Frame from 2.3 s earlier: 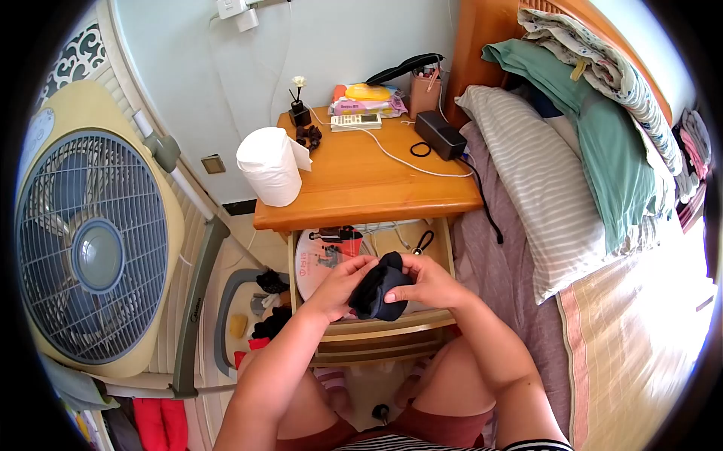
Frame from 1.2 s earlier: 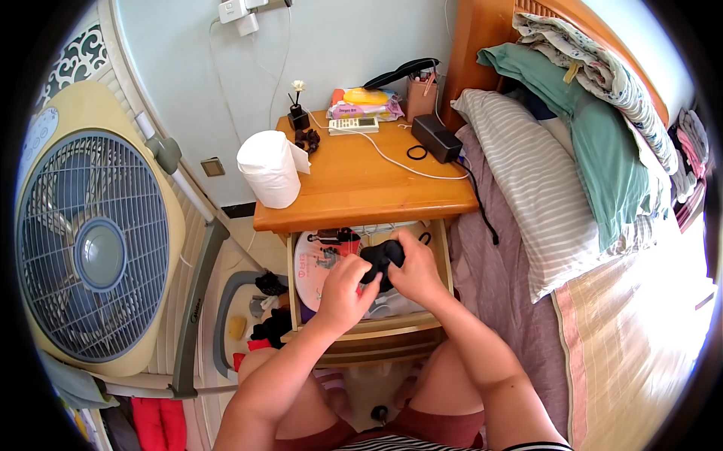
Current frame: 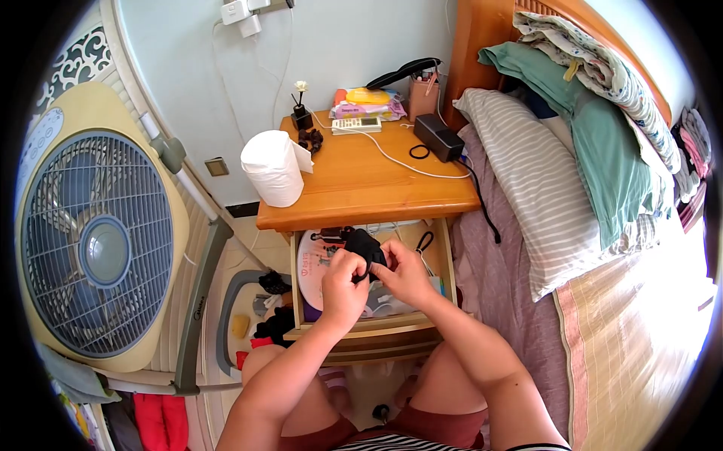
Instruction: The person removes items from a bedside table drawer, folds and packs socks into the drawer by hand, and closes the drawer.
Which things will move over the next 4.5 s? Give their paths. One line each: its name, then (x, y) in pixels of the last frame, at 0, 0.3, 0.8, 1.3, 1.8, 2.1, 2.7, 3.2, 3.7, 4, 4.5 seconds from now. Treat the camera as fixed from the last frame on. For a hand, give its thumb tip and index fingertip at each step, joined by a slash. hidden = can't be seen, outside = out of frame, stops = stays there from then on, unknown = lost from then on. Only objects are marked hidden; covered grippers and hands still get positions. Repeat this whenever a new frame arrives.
black folded sock: (364, 250) (372, 242) (362, 254) (370, 254) (363, 251) (371, 254) (415, 237) (391, 251) stops
left hand: (365, 271)/(358, 270) (377, 273)/(368, 270) (370, 262)/(367, 245) (375, 258)/(372, 246) (367, 264)/(359, 248) (365, 271)/(368, 256) (356, 265)/(356, 250) (350, 262)/(354, 251) (350, 263)/(356, 252) (353, 264)/(359, 254) (369, 260)/(376, 250)
right hand: (371, 266)/(383, 262) (379, 259)/(385, 253) (390, 261)/(388, 244) (401, 248)/(404, 243) (369, 268)/(372, 255) (373, 275)/(374, 255) (419, 248)/(428, 244) (398, 260)/(407, 259) (393, 260)/(401, 260) (390, 251)/(399, 251) (450, 164)/(456, 153)

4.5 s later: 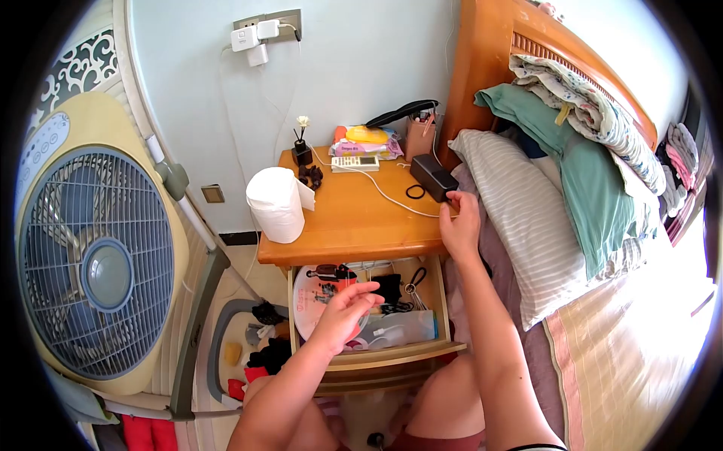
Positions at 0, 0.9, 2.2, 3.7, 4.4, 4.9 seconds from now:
thin black hair tie: (416, 192) (403, 213) (416, 277) hidden hidden hidden
dark brown scrunchie: (311, 176) (311, 176) (311, 176) (310, 174) (378, 224) (415, 279)
left hand: (371, 297)/(377, 288) (349, 275)/(356, 265) (378, 310)/(374, 296) (339, 265)/(346, 261) (358, 281)/(363, 278) (373, 305)/(373, 298)
right hand: (446, 206)/(452, 195) (414, 217)/(410, 207) (423, 277)/(420, 272) (322, 192)/(312, 185) (392, 233)/(394, 227) (424, 283)/(426, 278)

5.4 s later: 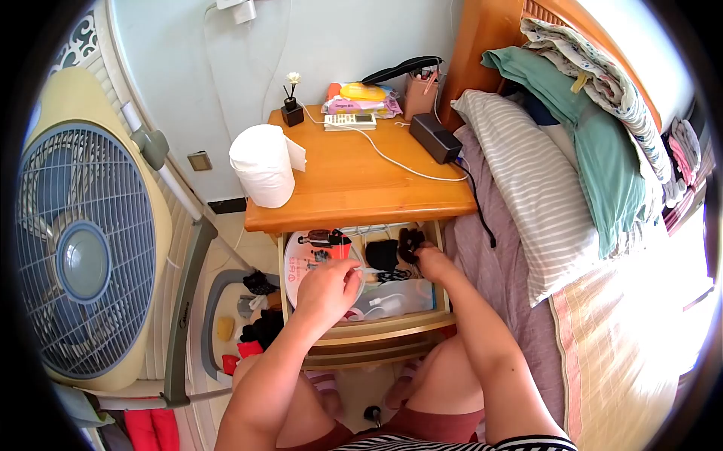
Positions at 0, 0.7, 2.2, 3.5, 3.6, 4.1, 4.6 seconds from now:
white remote control: (350, 121) (350, 121) (350, 121) (346, 122) (347, 126) (364, 141) (399, 267)
left hand: (361, 276)/(357, 268) (323, 307)/(319, 283) (327, 343)/(330, 335) (327, 342)/(329, 342) (327, 343)/(329, 342) (331, 344)/(331, 339) (333, 345)/(330, 340)
right hand: (423, 261)/(415, 255) (389, 334)/(390, 320) (397, 330)/(394, 327) (358, 130)/(366, 116) (358, 135)/(367, 121) (381, 159)/(391, 140) (416, 281)/(416, 256)

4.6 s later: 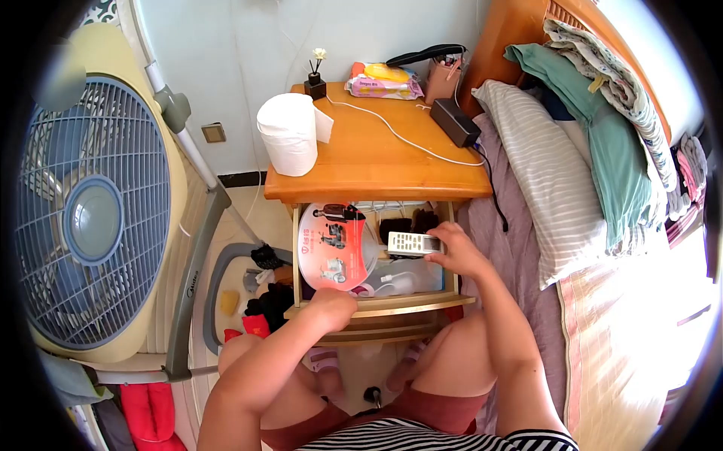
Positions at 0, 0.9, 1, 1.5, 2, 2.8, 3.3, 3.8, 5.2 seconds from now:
white remote control: (415, 244) (418, 277) (417, 278) (420, 286) stops
white toilet paper roll: (289, 134) (289, 134) (289, 134) (289, 134) (289, 134) (289, 134) (285, 145) (385, 244) (395, 260)
left hand: (344, 319)/(341, 314) (344, 320)/(340, 313) (342, 318)/(340, 313) (342, 319)/(339, 314) (345, 320)/(343, 313) (350, 318)/(349, 313) (341, 309)/(335, 299) (358, 300)/(354, 245) (378, 282)/(372, 247)
right hand: (430, 258)/(431, 234) (436, 290)/(431, 269) (437, 291)/(431, 270) (435, 284)/(424, 273) (415, 278)/(416, 270) (310, 170)/(346, 109) (288, 172)/(302, 121) (392, 249)/(391, 238) (408, 279)/(399, 281)

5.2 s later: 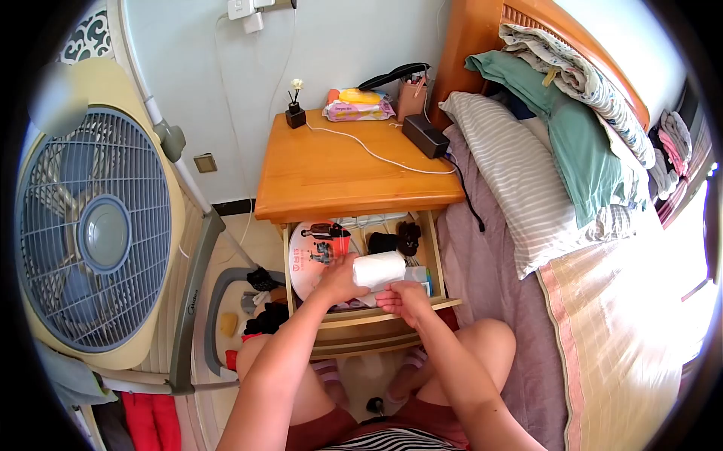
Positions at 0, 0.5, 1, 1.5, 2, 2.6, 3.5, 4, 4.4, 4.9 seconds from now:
white toilet paper roll: (378, 268) (367, 229) (367, 229) (367, 229) (367, 229) (367, 229) (367, 229) (367, 229) hidden hidden
wooden drawer with odds and ends: (365, 267) (365, 267) (365, 266) (365, 261) (360, 246) (361, 247) (362, 247) (361, 235) stops
left hand: (366, 290)/(357, 259) (340, 303)/(339, 265) (315, 287)/(302, 271) (324, 264)/(318, 255) (348, 307)/(344, 300) (304, 281)/(292, 290) (298, 267)/(313, 273) (307, 244)/(314, 247) (308, 237)/(309, 237) (304, 231)/(308, 230)
right hand: (393, 285)/(385, 288) (371, 336)/(366, 340) (386, 313)/(375, 313) (388, 296)/(378, 298) (378, 266)/(370, 268) (398, 263)/(385, 269) (418, 251)/(413, 250) (411, 231)/(410, 230) (409, 225)/(412, 223) (410, 225)/(412, 223)

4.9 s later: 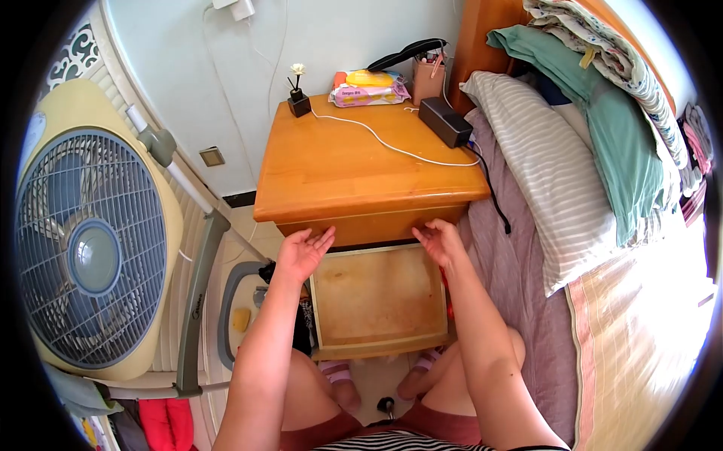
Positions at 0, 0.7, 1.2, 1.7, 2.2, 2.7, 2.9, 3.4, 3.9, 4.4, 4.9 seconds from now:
empty wooden drawer: (378, 300) (376, 295) (377, 300) (369, 298) (355, 303) (360, 306) (363, 307) (356, 303) (357, 298) (358, 292) (359, 278)
left hand: (309, 231)/(315, 230) (371, 308)/(365, 290) (396, 386)/(401, 357) (396, 373)/(410, 346) (389, 368)/(401, 343) stops
right hand: (428, 223)/(430, 221) (376, 321)/(374, 317) (379, 352)/(380, 341) (377, 350)/(379, 339) (383, 355)/(385, 345) (386, 356)/(389, 347) (387, 357)/(390, 348) (387, 357)/(390, 350) (379, 352)/(384, 347) (376, 347)/(382, 344) (386, 322)/(381, 318)

